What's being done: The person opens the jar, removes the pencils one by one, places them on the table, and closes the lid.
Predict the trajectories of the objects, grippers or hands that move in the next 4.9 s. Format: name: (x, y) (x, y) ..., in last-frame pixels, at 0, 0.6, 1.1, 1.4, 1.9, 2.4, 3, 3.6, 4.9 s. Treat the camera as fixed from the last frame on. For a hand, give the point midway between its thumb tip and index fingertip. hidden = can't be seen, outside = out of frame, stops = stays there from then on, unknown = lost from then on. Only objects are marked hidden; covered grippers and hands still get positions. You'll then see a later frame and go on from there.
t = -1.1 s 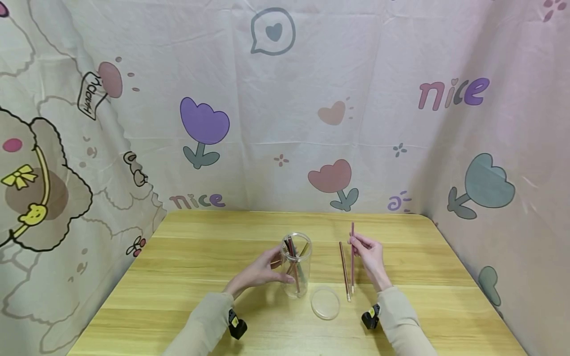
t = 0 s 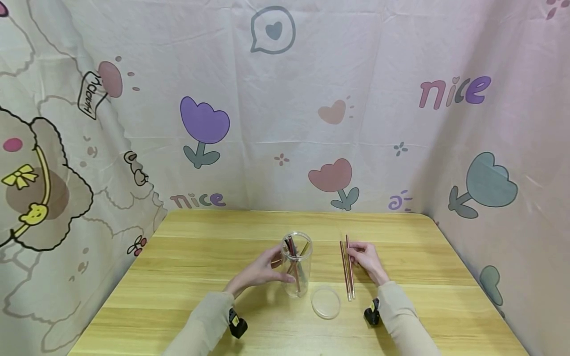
right hand: (340, 251) (338, 253) (338, 255) (338, 254) (338, 255) (339, 254) (332, 241) (316, 233) (300, 243)

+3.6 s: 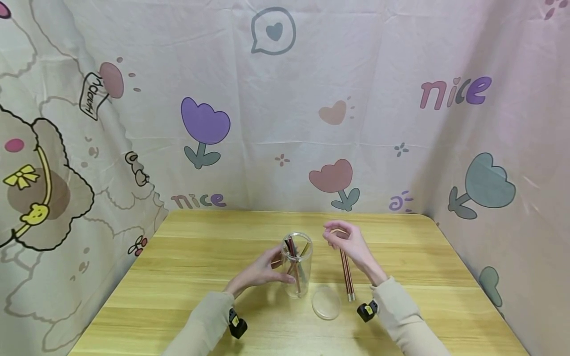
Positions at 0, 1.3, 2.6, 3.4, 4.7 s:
yellow pencil: (299, 261) (299, 261) (299, 261) (298, 261) (308, 246)
right hand: (316, 233) (300, 244) (297, 241) (287, 243) (303, 220)

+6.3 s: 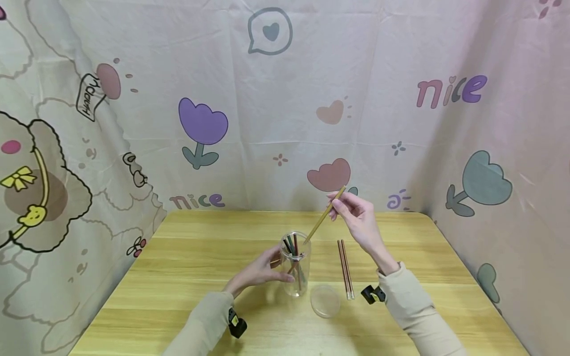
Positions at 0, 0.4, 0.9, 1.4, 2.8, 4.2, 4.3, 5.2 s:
yellow pencil: (325, 215) (331, 209) (346, 213) (356, 226) (357, 257) (355, 264) stops
right hand: (323, 201) (332, 191) (343, 193) (350, 202) (348, 237) unknown

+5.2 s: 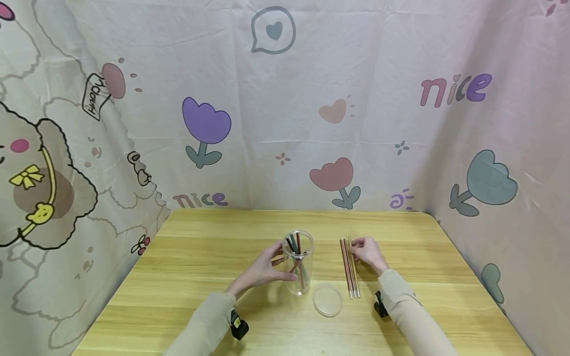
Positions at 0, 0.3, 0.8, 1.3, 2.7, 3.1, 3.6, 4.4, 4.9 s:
right hand: (343, 250) (343, 250) (344, 252) (343, 252) (342, 233) (335, 230) (321, 230) (304, 241) (299, 245)

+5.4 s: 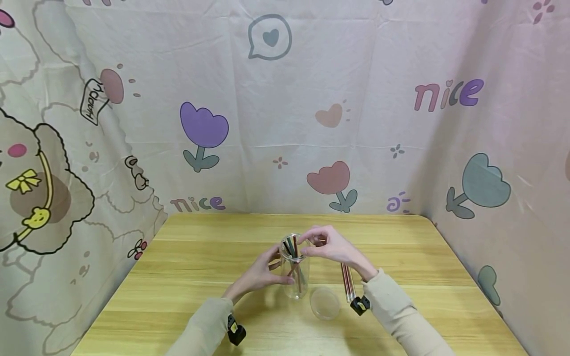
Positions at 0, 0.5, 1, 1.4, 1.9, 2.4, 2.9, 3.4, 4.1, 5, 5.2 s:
dark red pencil: hidden hidden (296, 262) (296, 259) (299, 254) (305, 249) (307, 246) (313, 236) (324, 222) (346, 225) (346, 228)
right hand: (291, 250) (287, 250) (284, 248) (282, 244) (286, 236) (294, 226) (301, 222) (313, 210) (328, 202) (344, 199) (342, 202)

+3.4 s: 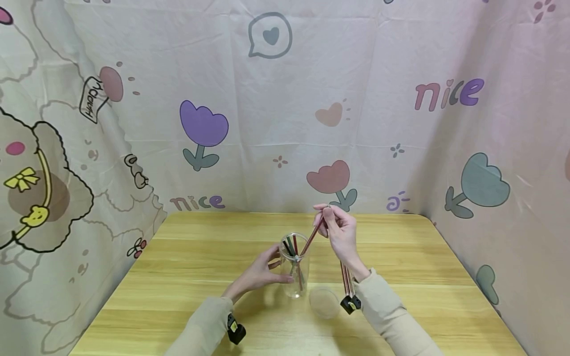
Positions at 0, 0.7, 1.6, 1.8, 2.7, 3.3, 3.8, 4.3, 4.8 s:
dark red pencil: (313, 235) (324, 221) (346, 224) (346, 228) (353, 241) (354, 248) (357, 257) (356, 261) (355, 263)
right hand: (313, 209) (328, 201) (344, 198) (342, 201) (342, 212) (343, 221) (346, 230) (343, 234) (346, 240)

